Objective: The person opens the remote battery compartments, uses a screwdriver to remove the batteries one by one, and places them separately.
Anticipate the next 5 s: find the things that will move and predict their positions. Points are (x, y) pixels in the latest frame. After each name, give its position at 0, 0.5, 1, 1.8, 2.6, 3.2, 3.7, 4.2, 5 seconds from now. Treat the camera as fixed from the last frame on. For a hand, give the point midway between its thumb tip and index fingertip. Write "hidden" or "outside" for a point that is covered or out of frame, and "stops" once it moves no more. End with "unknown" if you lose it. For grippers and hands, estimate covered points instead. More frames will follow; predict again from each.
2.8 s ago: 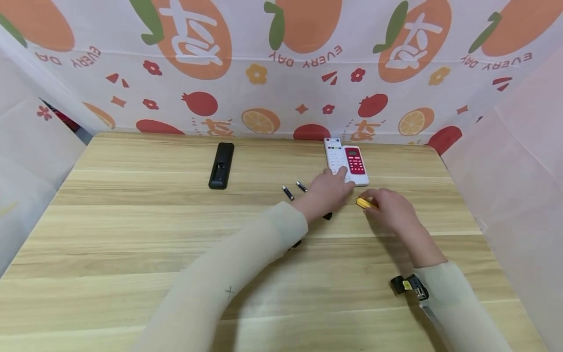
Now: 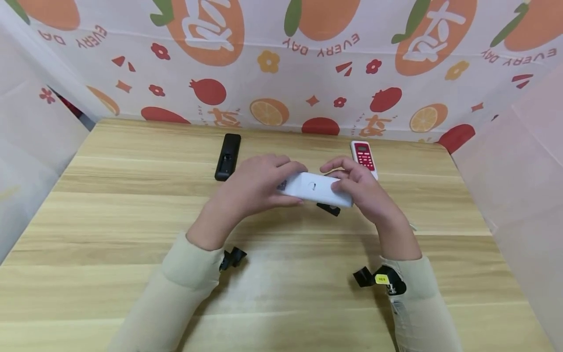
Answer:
long white remote control: (312, 188) (301, 189) (298, 191) (291, 208) (287, 214) stops
yellow-handled screwdriver: hidden (392, 214) (392, 214) (392, 214) (392, 214) (381, 207) (358, 191) (319, 183) (315, 187)
narrow white battery cover: (328, 192) (324, 192) (322, 193) (334, 177) (335, 192) (343, 196) stops
left hand: (289, 188) (288, 192) (287, 194) (276, 210) (268, 217) stops
right hand: (313, 177) (300, 184) (302, 183) (314, 175) (324, 201) (364, 207) (336, 176) (307, 170) (300, 180)

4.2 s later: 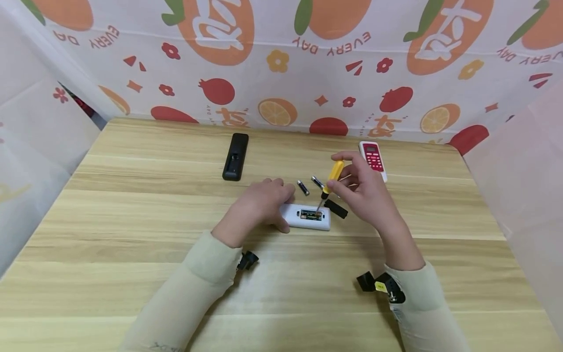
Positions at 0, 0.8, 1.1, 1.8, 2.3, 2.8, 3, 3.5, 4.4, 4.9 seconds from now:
yellow-handled screwdriver: (330, 184) (325, 187) (322, 196) (321, 222) (324, 219) (330, 208) (332, 206) (334, 201) (335, 193) (334, 192)
small black battery: (311, 212) (311, 212) (310, 211) (306, 210) (307, 207) (312, 202) (316, 198) (314, 189) stops
right hand: (315, 171) (308, 181) (300, 204) (307, 224) (309, 220) (318, 211) (320, 209) (319, 205) (316, 194) (312, 192)

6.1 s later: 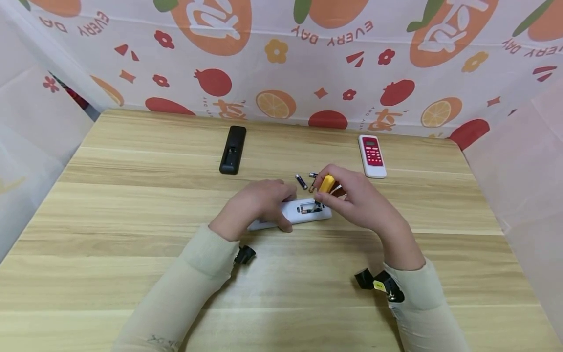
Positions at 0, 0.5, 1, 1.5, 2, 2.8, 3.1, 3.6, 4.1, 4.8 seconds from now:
long white remote control: (290, 213) (290, 214) (290, 214) (289, 213) (289, 213) (289, 211) (290, 210) (289, 211) (292, 213) (286, 177)
yellow-handled screwdriver: (324, 191) (322, 201) (327, 191) (325, 215) (327, 202) (328, 198) (331, 197) (336, 195) (344, 184) (378, 167)
small black battery: (311, 210) (308, 210) (310, 209) (309, 207) (311, 200) (311, 197) (316, 194) (324, 188) stops
left hand: (276, 219) (276, 219) (276, 219) (275, 219) (274, 216) (274, 214) (275, 214) (274, 215) (276, 217) (264, 179)
right hand: (302, 192) (298, 205) (304, 193) (304, 219) (307, 206) (310, 201) (312, 201) (315, 196) (325, 179) (355, 139)

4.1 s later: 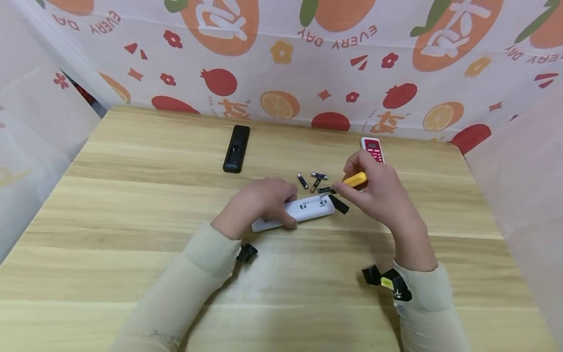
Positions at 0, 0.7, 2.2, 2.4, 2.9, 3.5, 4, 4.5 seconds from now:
long white remote control: (294, 212) (300, 179) (307, 150) (311, 150) (314, 141) stops
white remote with red button panel: (373, 153) (373, 153) (373, 153) (373, 153) (384, 156) (376, 151) (376, 148) (358, 150)
yellow-handled screwdriver: (346, 184) (380, 167) (380, 209) (382, 215) (389, 214) (392, 202) (388, 202) (389, 209)
left hand: (278, 216) (267, 178) (283, 150) (293, 149) (361, 166) (361, 169) (360, 154) (327, 142)
right hand: (327, 179) (358, 140) (355, 192) (359, 199) (366, 196) (371, 182) (365, 181) (356, 154)

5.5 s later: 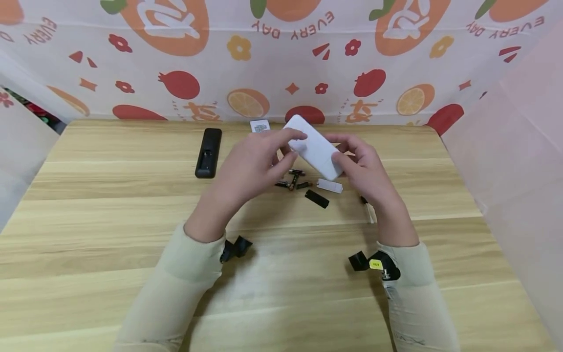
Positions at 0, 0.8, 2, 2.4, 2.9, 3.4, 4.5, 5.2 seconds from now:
white remote with red button panel: (313, 147) (305, 169) (293, 172) (290, 193) (287, 207) (275, 207) (271, 209) (268, 211)
yellow-handled screwdriver: (364, 200) (364, 200) (364, 200) (364, 200) (364, 200) (361, 191) (292, 177) (273, 190)
square white battery cover: (332, 167) (326, 168) (332, 167) (325, 182) stops
small black battery: hidden hidden (308, 172) (305, 193) (302, 208) (287, 207) (284, 208) (277, 210)
small black battery: hidden hidden (314, 172) (310, 194) (306, 208) (292, 208) (288, 208) (287, 211)
left hand: (287, 149) (297, 171) (283, 179) (279, 200) (275, 211) (263, 211) stops
right hand: (315, 146) (308, 155) (310, 159) (315, 187) (329, 178) (341, 174) (279, 169) (254, 191)

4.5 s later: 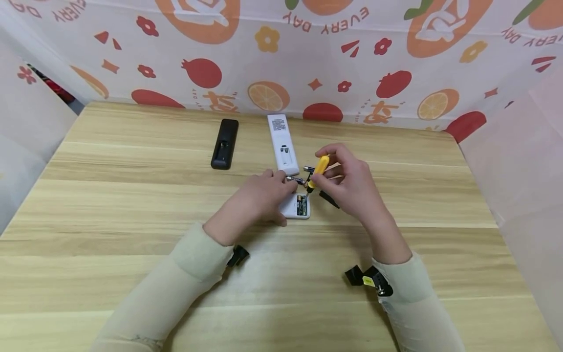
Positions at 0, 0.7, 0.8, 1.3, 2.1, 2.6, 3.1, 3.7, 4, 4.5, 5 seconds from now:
white remote with red button panel: (289, 206) (286, 208) (283, 209) (279, 209) (279, 207) (279, 205) (279, 206) (280, 205) (279, 205) (278, 207) (268, 214)
yellow-handled screwdriver: (317, 175) (298, 187) (295, 188) (297, 183) (290, 190) (301, 180) (307, 177) (302, 177) (300, 178) (286, 190) (278, 217)
small black battery: (300, 205) (298, 208) (299, 208) (294, 198) (295, 191) (295, 187) (306, 192) hidden hidden hidden hidden
small black battery: (304, 205) (304, 209) (303, 207) (298, 197) (296, 197) (294, 197) (294, 197) (295, 196) (295, 196) hidden hidden
right hand: (300, 167) (275, 187) (272, 187) (276, 182) (268, 188) (280, 176) (287, 168) (284, 171) (282, 173) (266, 191) (260, 217)

